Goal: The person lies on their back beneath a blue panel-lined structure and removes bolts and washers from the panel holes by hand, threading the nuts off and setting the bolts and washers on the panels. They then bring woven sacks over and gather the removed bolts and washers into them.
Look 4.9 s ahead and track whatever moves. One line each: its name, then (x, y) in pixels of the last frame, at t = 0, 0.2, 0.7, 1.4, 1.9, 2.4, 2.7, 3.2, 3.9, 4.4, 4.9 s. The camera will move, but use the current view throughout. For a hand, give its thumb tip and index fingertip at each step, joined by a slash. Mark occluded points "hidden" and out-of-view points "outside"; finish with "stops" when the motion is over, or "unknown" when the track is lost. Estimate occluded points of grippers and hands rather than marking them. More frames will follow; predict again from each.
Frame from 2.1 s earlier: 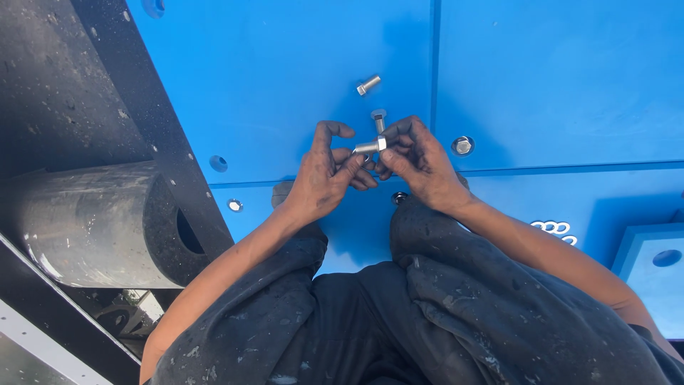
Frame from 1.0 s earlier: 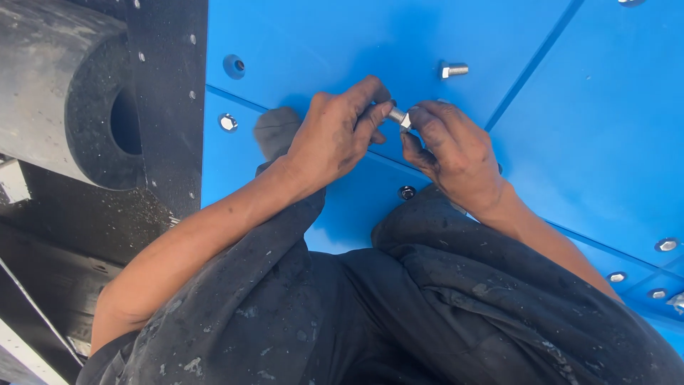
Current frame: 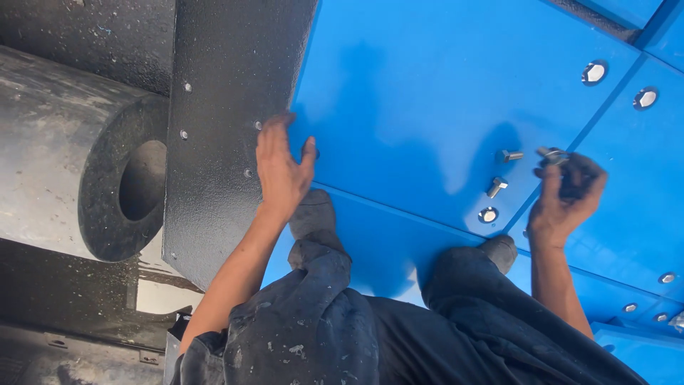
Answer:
silver hex bolt: (550, 155) (577, 165) (570, 161) (570, 160) (571, 161) (573, 162) (575, 157) (576, 156) (542, 221) (579, 185) hidden
silver flat washer: (555, 157) (580, 167) (576, 162) (575, 162) (575, 162) (577, 162) (580, 157) (581, 157) hidden hidden hidden
left hand: (317, 143)/(297, 116) (306, 150)/(279, 119) (307, 144)/(282, 118) (305, 146)/(282, 122) (304, 147)/(281, 123) (299, 156)/(278, 134) (299, 152)/(279, 132) (300, 147)/(282, 130) (320, 151)/(303, 115) (486, 191)/(501, 163) (563, 123)/(571, 101)
right hand: (544, 168)/(563, 161) (580, 172)/(594, 166) (577, 168)/(585, 162) (578, 167)/(585, 162) (577, 168)/(584, 163) (580, 170)/(587, 161) (584, 166)/(591, 158) (585, 165)/(591, 156) (551, 210)/(550, 202) (574, 185)/(581, 177) (536, 178)/(557, 162)

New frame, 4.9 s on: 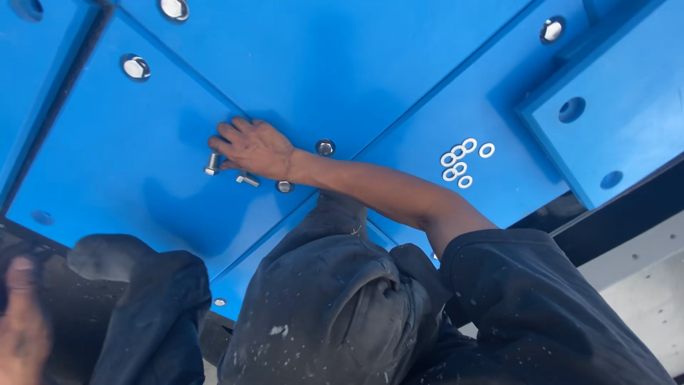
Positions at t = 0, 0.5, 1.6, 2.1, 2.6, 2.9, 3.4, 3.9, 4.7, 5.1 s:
silver hex bolt: hidden hidden hidden outside outside outside (13, 2) (26, 5) (45, 8) (43, 12)
square blue plastic panel: (27, 70) (27, 70) (38, 86) (38, 92) outside stops
left hand: (57, 264)/(40, 253) outside outside outside (42, 68)/outside (47, 71)/outside (40, 69)/outside (52, 75)/outside (45, 74)/outside (49, 76)/outside
right hand: (220, 173)/(212, 145) (213, 136)/(216, 115) (50, 12)/(29, 7) (20, 2)/outside outside (5, 20)/outside (24, 14)/outside (42, 16)/outside (41, 20)/outside (37, 17)/outside

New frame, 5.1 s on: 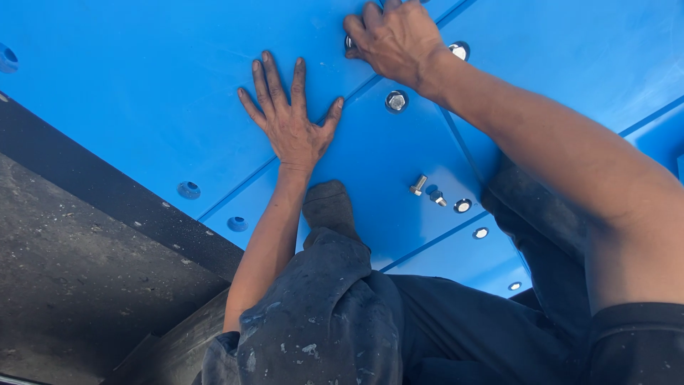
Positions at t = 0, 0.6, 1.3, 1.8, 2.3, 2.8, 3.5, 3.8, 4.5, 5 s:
silver hex bolt: (419, 185) (419, 185) (420, 175) (383, 154) (305, 190) (257, 212) (216, 223) (217, 220) (189, 203) (190, 198)
silver flat washer: hidden hidden hidden (560, 106) (287, 208) (237, 235) (200, 244) (203, 240) hidden hidden
left hand: (345, 100)/(304, 61) (339, 102)/(317, 76) (424, 183)/(438, 173) (382, 173)/(374, 156) (294, 231)/(275, 212) (249, 249)/(224, 226) (202, 247)/(210, 239) (203, 246)/(210, 240) (179, 232)/(171, 230) (178, 233)/(172, 231)
right hand: (352, 49)/(367, 22) (568, 69)/(583, 56) (616, 189)/(631, 190) (571, 110)/(563, 98) (292, 213)/(286, 195) (241, 243)/(236, 225) (210, 266)/(191, 241) (208, 244)/(198, 236) (175, 219)/(168, 216) (186, 219)/(176, 213)

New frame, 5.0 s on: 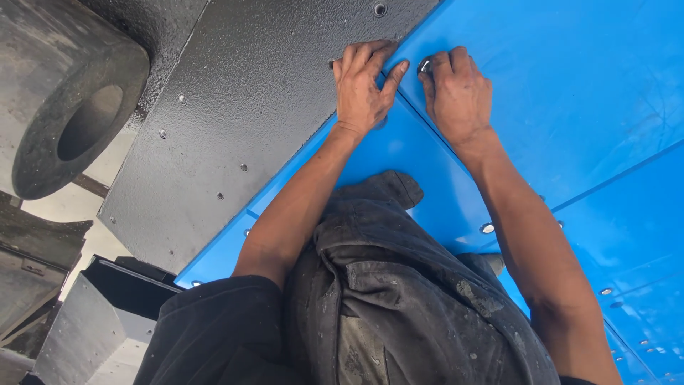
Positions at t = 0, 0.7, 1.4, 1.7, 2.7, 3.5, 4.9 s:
silver hex bolt: (425, 66) (427, 72) (424, 69) (431, 70) (453, 75) (420, 63) (425, 73)
left hand: (405, 67)/(395, 48) (393, 57)/(391, 53) (391, 58)/(392, 52) (391, 60)/(392, 53) (460, 89)/(475, 73) (431, 83)/(438, 80) (437, 96)/(437, 73)
right hand: (420, 77)/(431, 65) (423, 89)/(441, 65) (420, 81)/(437, 64) (423, 75)/(429, 62) (515, 339)/(517, 338) (389, 331)/(390, 337) (604, 230)/(635, 227)

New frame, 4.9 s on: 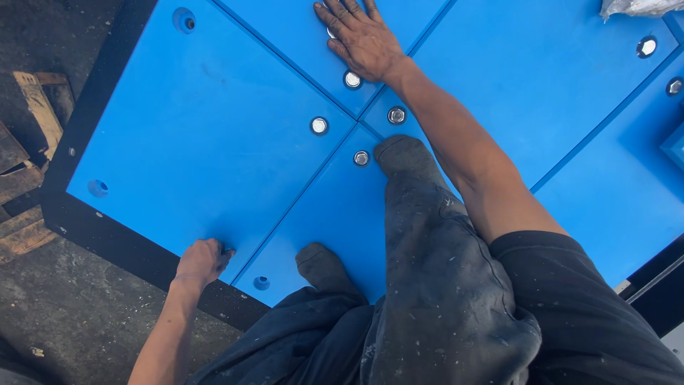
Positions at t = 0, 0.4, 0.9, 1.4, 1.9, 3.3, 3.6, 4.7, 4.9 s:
silver hex bolt: (426, 223) (426, 223) (390, 215) (307, 171) (330, 127) outside outside (180, 17) (175, 21)
silver flat washer: hidden hidden hidden (385, 66) (326, 104) outside outside (177, 20) (171, 25)
left hand: (231, 255)/(215, 262) (348, 233)/(354, 220) (386, 221)/(391, 209) (308, 176)/(309, 162) (329, 136)/(320, 136) (107, 180)/(79, 189) (108, 193)/(88, 190) (115, 196)/(91, 201) (119, 197)/(93, 199)
right hand: (331, 41)/(319, 4) (510, 157)/(507, 154) (492, 173)/(492, 167) (382, 75)/(389, 60) (337, 97)/(327, 97) outside outside (179, 4)/(176, 1) (182, 20)/(166, 13)

